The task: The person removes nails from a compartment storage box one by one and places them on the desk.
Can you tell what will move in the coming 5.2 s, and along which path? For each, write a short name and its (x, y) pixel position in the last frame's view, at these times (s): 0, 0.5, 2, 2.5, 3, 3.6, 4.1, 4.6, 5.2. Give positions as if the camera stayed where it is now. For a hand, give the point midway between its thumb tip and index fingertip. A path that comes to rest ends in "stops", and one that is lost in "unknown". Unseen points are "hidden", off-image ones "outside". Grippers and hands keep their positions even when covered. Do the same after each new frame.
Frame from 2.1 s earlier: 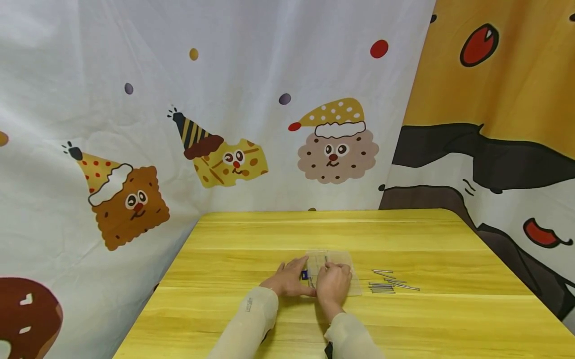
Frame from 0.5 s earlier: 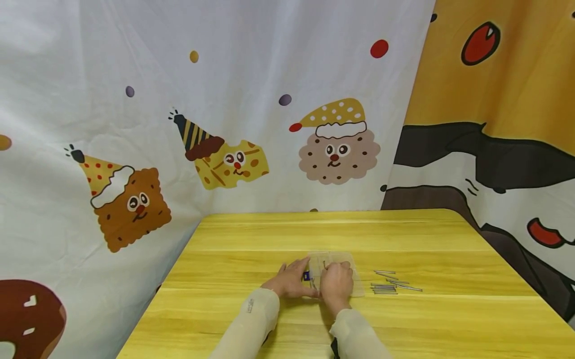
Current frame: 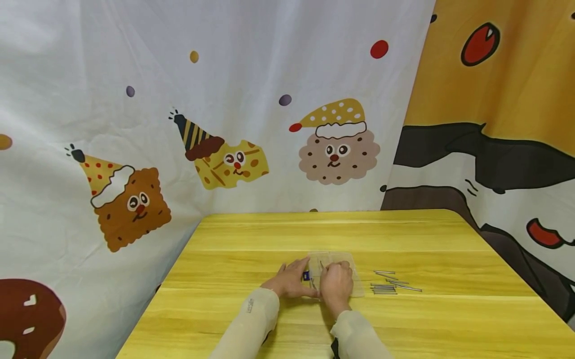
long steel nail: (324, 265) (323, 263) (332, 255) (346, 253) (361, 258) (375, 266) (388, 274) (399, 281) (404, 287)
right hand: (327, 272) (328, 269) (337, 261) (351, 258) (368, 262) (382, 272) (397, 281) (407, 286) (412, 292)

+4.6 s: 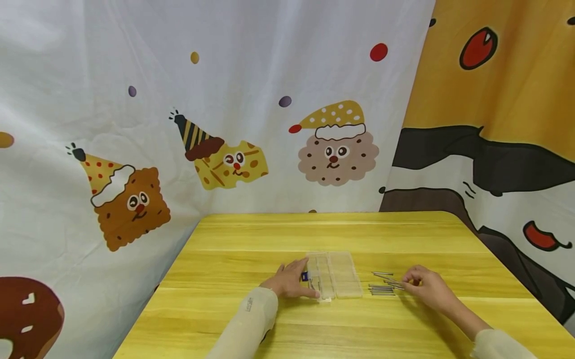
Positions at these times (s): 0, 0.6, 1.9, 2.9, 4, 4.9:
long steel nail: (397, 282) (401, 288) (400, 289) hidden hidden (407, 290)
right hand: (405, 287) (410, 293) (407, 290) (381, 273) (341, 261) (319, 275)

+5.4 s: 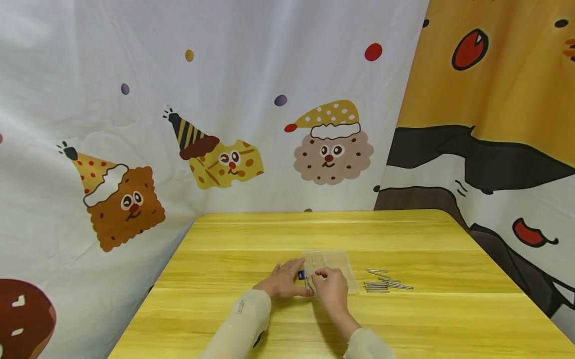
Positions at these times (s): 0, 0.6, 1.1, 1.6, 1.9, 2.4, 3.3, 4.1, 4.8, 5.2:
right hand: (315, 277) (314, 280) (314, 280) (313, 282) (313, 284) (318, 282) (331, 270) (324, 281) stops

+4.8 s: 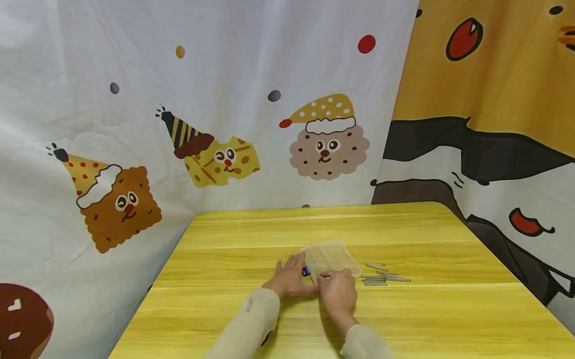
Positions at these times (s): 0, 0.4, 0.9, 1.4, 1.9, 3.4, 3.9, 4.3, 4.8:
small thin nail: hidden hidden hidden hidden (316, 277) (364, 293) (370, 300) hidden hidden
right hand: (321, 278) (319, 278) (318, 277) (319, 280) (318, 279) (365, 293) (371, 300) (370, 292) (371, 275)

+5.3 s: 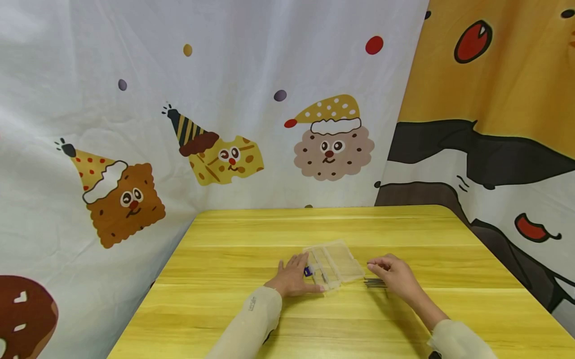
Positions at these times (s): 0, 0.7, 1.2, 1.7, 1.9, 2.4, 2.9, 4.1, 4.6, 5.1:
right hand: (370, 266) (347, 263) (330, 268) (325, 273) (323, 275) (322, 277) stops

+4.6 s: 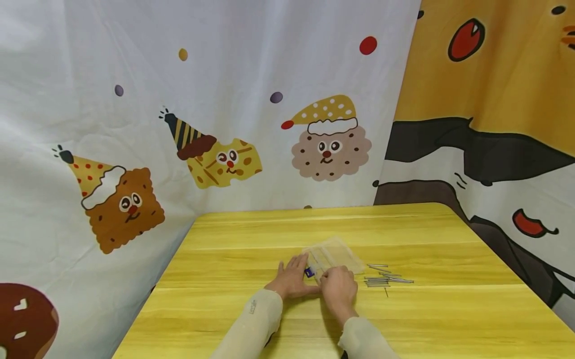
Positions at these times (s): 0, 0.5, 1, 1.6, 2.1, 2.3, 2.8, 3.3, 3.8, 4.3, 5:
small thin nail: hidden hidden hidden hidden hidden hidden hidden (318, 276) (322, 272) (325, 267) (353, 271)
right hand: (324, 280) (322, 280) (321, 278) (321, 279) (324, 280) (326, 282) (330, 284) (326, 285) (323, 273) (328, 269) (356, 275)

